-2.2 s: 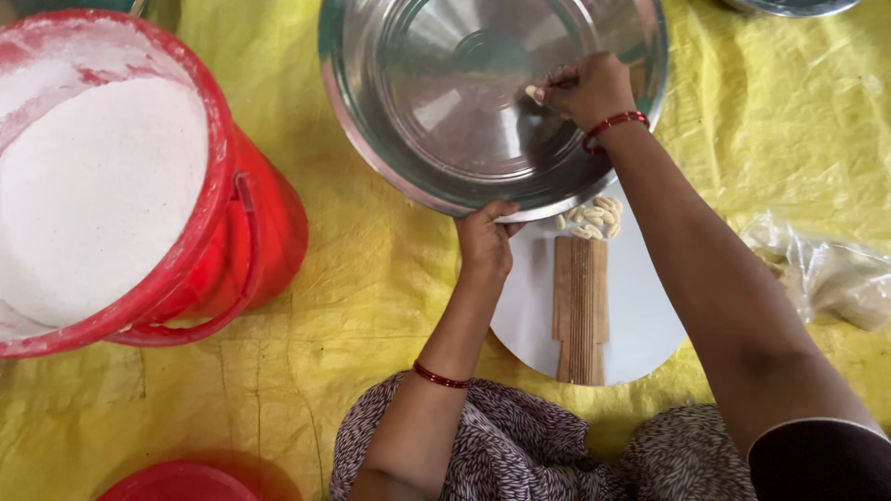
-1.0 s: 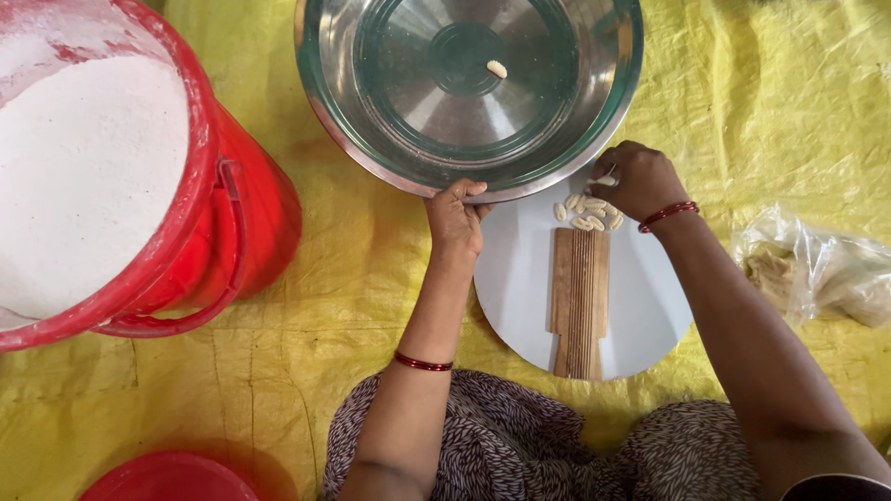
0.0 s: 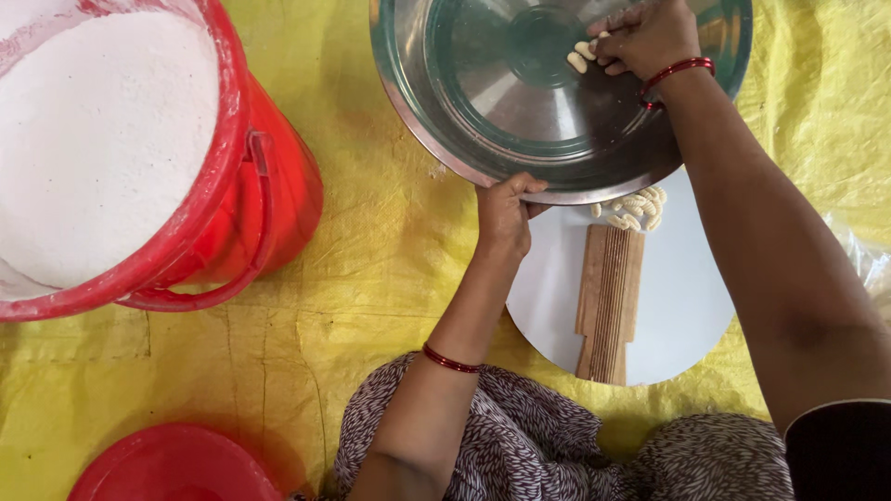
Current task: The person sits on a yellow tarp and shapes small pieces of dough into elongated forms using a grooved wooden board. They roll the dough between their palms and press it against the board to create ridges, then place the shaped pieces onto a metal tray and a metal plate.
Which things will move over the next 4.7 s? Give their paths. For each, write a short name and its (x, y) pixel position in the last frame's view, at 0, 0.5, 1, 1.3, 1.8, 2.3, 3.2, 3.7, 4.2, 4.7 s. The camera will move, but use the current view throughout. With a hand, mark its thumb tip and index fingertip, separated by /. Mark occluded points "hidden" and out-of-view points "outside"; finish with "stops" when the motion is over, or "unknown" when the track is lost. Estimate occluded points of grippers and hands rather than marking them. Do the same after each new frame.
large round steel plate: (560, 38) (568, 36) (575, 39) (575, 41) (581, 43) (580, 42) (539, 41) (536, 42) (548, 48) (542, 53)
pair of ridged dough pieces: (592, 46) (603, 37) (602, 51) (596, 52) (600, 43) (601, 53) (604, 67) stops
handful of ridged dough pieces: (633, 207) (633, 207) (633, 207) (633, 207) (633, 207) (633, 207) (622, 209) (631, 214) (730, 204) (666, 207)
left hand: (536, 183)/(524, 163) (542, 181)/(530, 160) (545, 183)/(539, 167) (545, 182)/(537, 166) (547, 180)/(540, 177) (543, 180)/(537, 169) (513, 177)/(497, 149) (512, 178)/(496, 153) (515, 179)/(510, 164) (513, 178)/(507, 162)
right hand: (599, 40)/(603, 32) (606, 34)/(601, 18) (617, 33)/(617, 22) (611, 31)/(605, 23) (619, 30)/(618, 21) (621, 40)/(614, 37) (621, 215)/(612, 190) (616, 216)/(607, 195) (736, 176)/(709, 176) (645, 210)/(651, 211)

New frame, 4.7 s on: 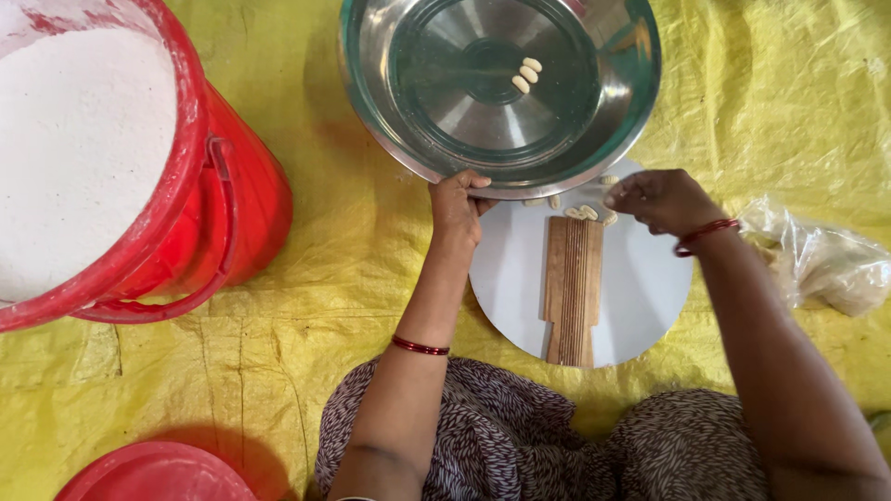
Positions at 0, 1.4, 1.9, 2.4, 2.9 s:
large round steel plate: (500, 58) (533, 54) (533, 53) (549, 58) (557, 58)
handful of ridged dough pieces: (620, 196) (557, 76) (644, 53) (597, 50) (596, 47)
left hand: (481, 179)/(474, 163) (504, 182)/(498, 172) (503, 183)/(499, 169) (507, 183)/(508, 171) (511, 184)/(509, 175)
right hand: (607, 203)/(613, 204) (559, 70)/(564, 65) (608, 22)/(612, 21) (589, 28)/(590, 33) (590, 51)/(593, 36)

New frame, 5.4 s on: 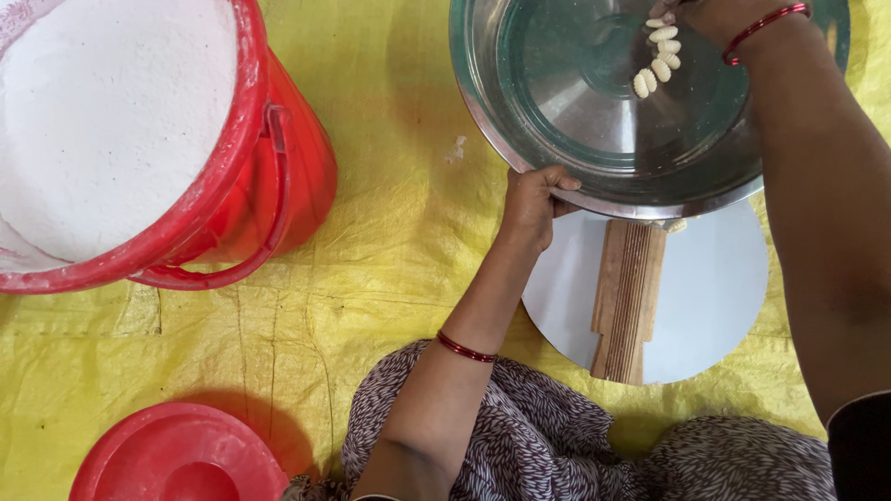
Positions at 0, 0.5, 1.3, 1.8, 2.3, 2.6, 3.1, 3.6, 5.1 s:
large round steel plate: (646, 45) (652, 47) (599, 32) (586, 30) (601, 37) (613, 40) (619, 38) (625, 42) (629, 42)
handful of ridged dough pieces: (661, 28) (648, 27) (624, 24) stops
small bunch of ridged dough pieces: (678, 205) (678, 205) (678, 205) (674, 209) (744, 151) (650, 45) (626, 56) (621, 58) (602, 67)
left hand: (570, 179)/(571, 169) (573, 180)/(572, 165) (541, 166)/(538, 147) (531, 166)/(526, 145) (542, 167)/(544, 156) (546, 171)/(547, 160) (554, 170)/(552, 163) stops

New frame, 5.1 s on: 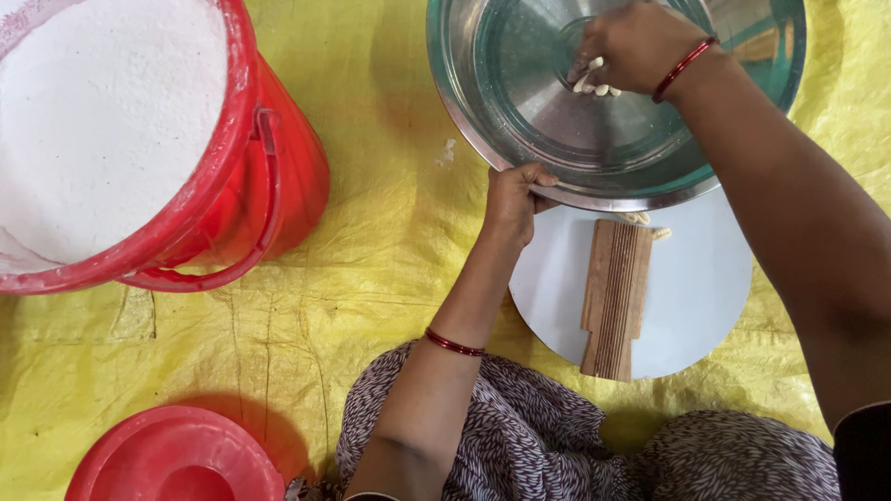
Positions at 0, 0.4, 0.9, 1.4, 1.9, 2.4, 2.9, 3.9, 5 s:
large round steel plate: (614, 46) (615, 55) (607, 48) (611, 70) (626, 76) (595, 88) (586, 74) (544, 64) (577, 72)
small bunch of ridged dough pieces: (589, 71) (594, 81) (645, 47) (657, 80) (636, 96) (615, 111) (624, 137) (638, 153) (638, 153)
left hand: (545, 176)/(545, 170) (546, 176)/(546, 166) (538, 170)/(538, 158) (535, 193)/(530, 185) (535, 199)/(522, 183) (527, 201)/(521, 187) (518, 203)/(512, 173) (498, 193)/(488, 163) (515, 203)/(502, 169)
right hand: (588, 91)/(583, 76) (601, 69)/(591, 76) (628, 62)/(613, 36) (634, 71)/(630, 49) (607, 79)/(624, 53) (585, 77)/(584, 75) (605, 72)/(596, 56) (616, 213)/(629, 204) (599, 75)/(604, 64)

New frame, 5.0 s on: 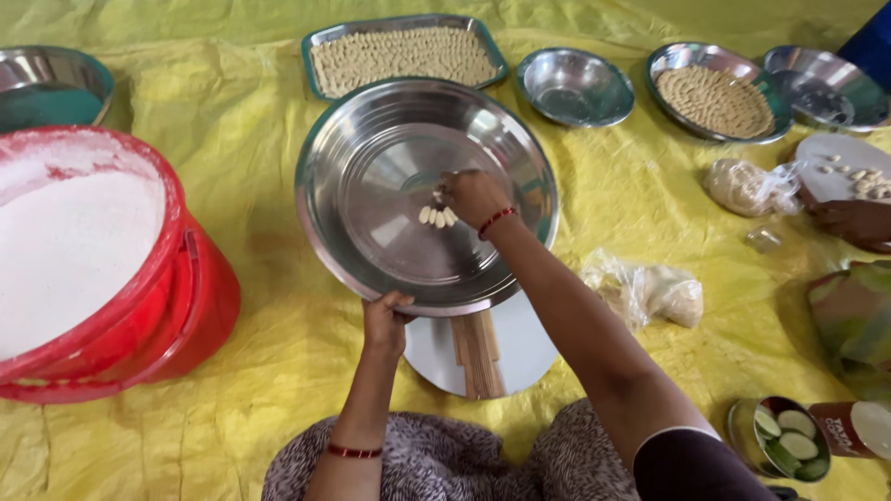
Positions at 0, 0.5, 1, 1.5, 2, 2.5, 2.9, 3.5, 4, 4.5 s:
large round steel plate: (427, 196) (437, 197) (434, 206) (386, 191) (363, 191) (394, 195) (414, 199) (440, 202) stops
few ridged dough pieces: hidden hidden hidden hidden hidden hidden (573, 224) (424, 200) (417, 214) (429, 210)
left hand: (406, 295)/(392, 272) (415, 290)/(407, 280) (411, 296)/(403, 280) (383, 291)/(370, 270) (370, 287)/(355, 269) (387, 293)/(372, 270) (401, 291)/(390, 270) (413, 293)/(406, 276) (416, 293)/(402, 269) (420, 292)/(415, 274)
right hand: (440, 195)/(443, 189) (431, 192)/(430, 191) (430, 200)/(420, 206) (561, 190)/(555, 192) (493, 286)/(470, 273) (492, 288)/(491, 281) (584, 219)/(576, 212) (427, 195)/(427, 190) (415, 223)/(411, 213) (427, 217)/(423, 215)

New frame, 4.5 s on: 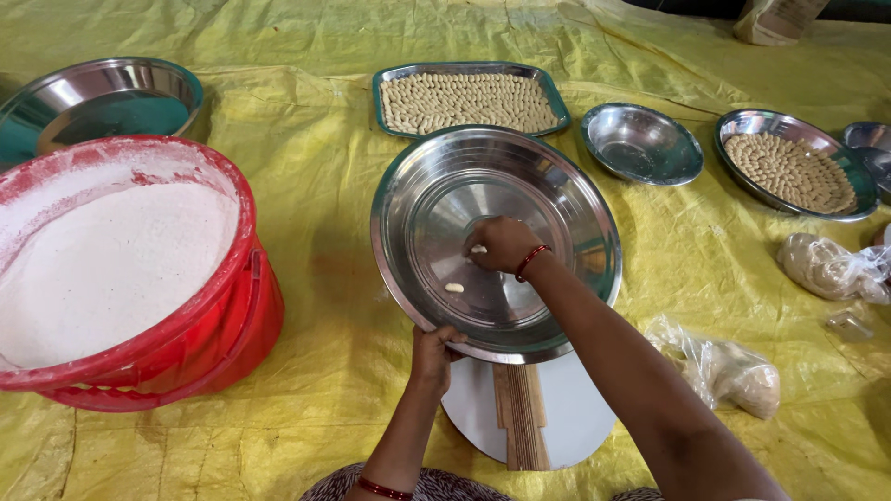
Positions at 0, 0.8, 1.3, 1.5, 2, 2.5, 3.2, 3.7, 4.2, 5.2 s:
large round steel plate: (496, 244) (500, 244) (501, 246) (504, 247) (503, 247) (504, 247) (417, 221) (413, 222) (432, 225) (496, 245)
few ridged dough pieces: (477, 250) (466, 315) (479, 237) (478, 241) (487, 228) (474, 238) (406, 226) stops
left hand: (459, 333)/(454, 314) (460, 334)/(459, 316) (460, 335)/(454, 319) (458, 338)/(448, 315) (460, 336)/(448, 315) (461, 335)/(455, 316) (406, 313)/(395, 291) (403, 314)/(388, 292) (415, 316)/(402, 296) (455, 334)/(442, 309)
right hand: (474, 257)/(470, 254) (480, 312)/(470, 302) (485, 240)/(480, 233) (485, 239)/(475, 242) (488, 236)/(490, 223) (480, 233)/(477, 225) (535, 318)/(533, 299) (497, 316)/(498, 307) (607, 263)/(603, 258) (486, 224)/(481, 213)

